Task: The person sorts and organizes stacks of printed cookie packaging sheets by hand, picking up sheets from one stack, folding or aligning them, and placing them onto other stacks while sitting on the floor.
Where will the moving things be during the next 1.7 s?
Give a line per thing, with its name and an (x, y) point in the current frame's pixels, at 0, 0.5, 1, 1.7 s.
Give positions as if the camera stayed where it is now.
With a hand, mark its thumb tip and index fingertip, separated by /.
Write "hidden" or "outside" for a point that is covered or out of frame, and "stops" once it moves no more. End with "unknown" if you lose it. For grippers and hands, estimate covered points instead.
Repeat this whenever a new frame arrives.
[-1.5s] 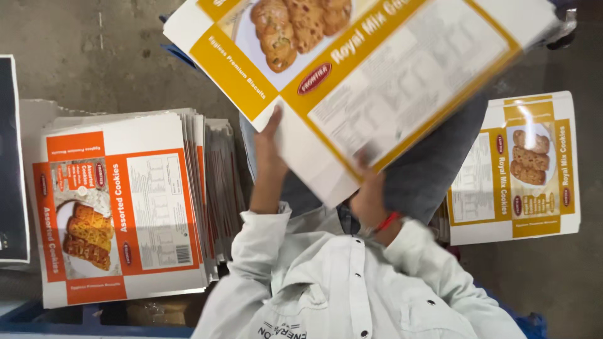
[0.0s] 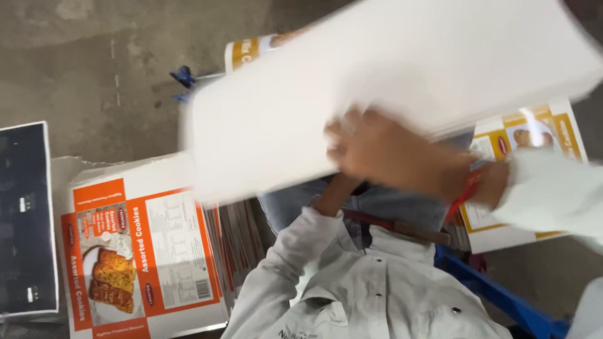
bundle of yellow Royal Mix Cookies sheets: (377, 94) (378, 108) (326, 49) (405, 58)
left hand: (372, 154)/(369, 137) (384, 202)/(390, 211) (297, 106)/(294, 91) (246, 34)/(245, 19)
right hand: (363, 155)/(350, 143) (352, 53)/(351, 7) outside (523, 125)/(516, 133)

